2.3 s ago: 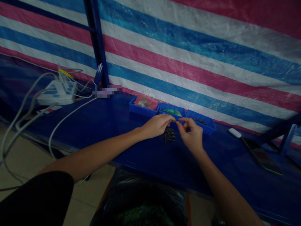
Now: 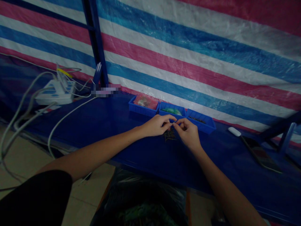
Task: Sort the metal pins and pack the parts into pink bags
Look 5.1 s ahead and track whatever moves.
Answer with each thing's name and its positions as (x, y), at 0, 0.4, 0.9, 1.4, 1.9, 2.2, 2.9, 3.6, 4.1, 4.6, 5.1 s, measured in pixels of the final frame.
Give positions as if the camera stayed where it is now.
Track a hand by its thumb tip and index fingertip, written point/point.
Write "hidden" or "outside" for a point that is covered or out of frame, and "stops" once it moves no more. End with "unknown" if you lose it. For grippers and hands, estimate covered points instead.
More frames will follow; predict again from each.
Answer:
thin metal pin: (173, 123) (174, 122) (189, 116) hidden hidden hidden hidden hidden hidden hidden hidden
thin metal pin: hidden hidden hidden (168, 127) (172, 123) (171, 122) (171, 122) (174, 122) (173, 123) (173, 126) (176, 123)
left hand: (171, 125)/(177, 121) (172, 124)/(177, 116) (165, 121)/(168, 118) (164, 125)/(165, 127) (168, 123)/(170, 121) (163, 120)/(165, 121) (164, 121)/(168, 121) (169, 124)/(171, 123) (169, 126)/(168, 125) (169, 129)/(168, 129) (170, 126)/(172, 124)
right hand: (174, 124)/(176, 125) (175, 124)/(176, 119) (191, 118)/(191, 118) (173, 127)/(173, 125) (175, 126)/(174, 127) (177, 125)/(176, 127) (178, 124)/(176, 128) (180, 121)/(179, 130) (178, 122)/(178, 128) (177, 123)/(176, 129) (180, 119)/(180, 129)

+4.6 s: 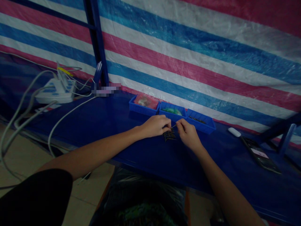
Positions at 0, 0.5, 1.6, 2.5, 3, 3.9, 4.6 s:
thin metal pin: (174, 126) (176, 123) (174, 121) (174, 120) (174, 122) (174, 117) (175, 120)
left hand: (169, 129)/(168, 129) (170, 126)/(172, 124) (172, 119)/(171, 119) (171, 118)/(171, 118) (172, 119)/(172, 119) (170, 115)/(172, 116) (171, 115)/(173, 118)

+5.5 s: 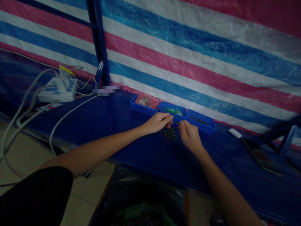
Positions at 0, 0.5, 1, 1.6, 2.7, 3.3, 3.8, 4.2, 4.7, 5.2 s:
thin metal pin: (175, 123) (175, 123) (175, 120) (202, 113) hidden hidden hidden hidden hidden hidden
thin metal pin: hidden hidden hidden hidden (153, 137) (151, 146) stops
left hand: (173, 117)/(171, 124) (173, 117)/(172, 123) (172, 119)/(171, 122) (169, 130)/(167, 128) (164, 131)/(164, 132) (166, 124)/(166, 126) (169, 120)/(168, 122) (171, 122)/(170, 125) (171, 123)/(172, 123) (171, 121)/(169, 125)
right hand: (180, 122)/(179, 130) (180, 122)/(179, 130) (178, 123)/(176, 127) (204, 116)/(204, 117) (170, 131)/(168, 130) (170, 131)/(169, 128) (175, 127)/(174, 128) (174, 126)/(174, 126) (176, 124)/(175, 128) (176, 125)/(175, 126)

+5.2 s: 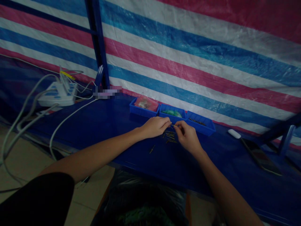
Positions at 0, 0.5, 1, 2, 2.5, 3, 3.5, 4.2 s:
thin metal pin: (173, 124) (205, 120) hidden hidden hidden hidden hidden hidden
left hand: (170, 123)/(169, 127) (159, 125)/(162, 126) (160, 126)/(161, 128) (170, 123)/(169, 125) (171, 123)/(170, 125) (170, 122)/(168, 127) (170, 124)/(170, 125) (171, 121)/(171, 122)
right hand: (175, 127)/(174, 128) (205, 119)/(209, 119) (168, 131)/(167, 128) (175, 125)/(173, 128) stops

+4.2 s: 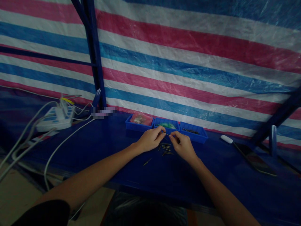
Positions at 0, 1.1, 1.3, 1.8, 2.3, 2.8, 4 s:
thin metal pin: (167, 134) (193, 125) hidden hidden hidden hidden hidden
thin metal pin: (147, 162) (147, 162) (147, 162) (154, 159) (154, 164) hidden hidden
left hand: (165, 134)/(165, 134) (154, 151)/(149, 149) (154, 157)/(151, 155) (152, 157)/(158, 154) (158, 159)/(159, 159) (158, 155)/(157, 156) (164, 137)/(164, 140)
right hand: (170, 137)/(169, 139) (192, 127)/(196, 127) (187, 131)/(191, 130) (165, 145)/(165, 141) (165, 150)/(164, 146) (165, 150)/(163, 146) (170, 139)/(167, 142)

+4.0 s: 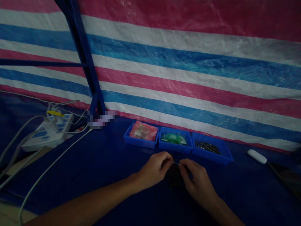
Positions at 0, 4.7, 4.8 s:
left hand: (172, 162)/(173, 165) (170, 154)/(174, 153) (169, 155)/(173, 154)

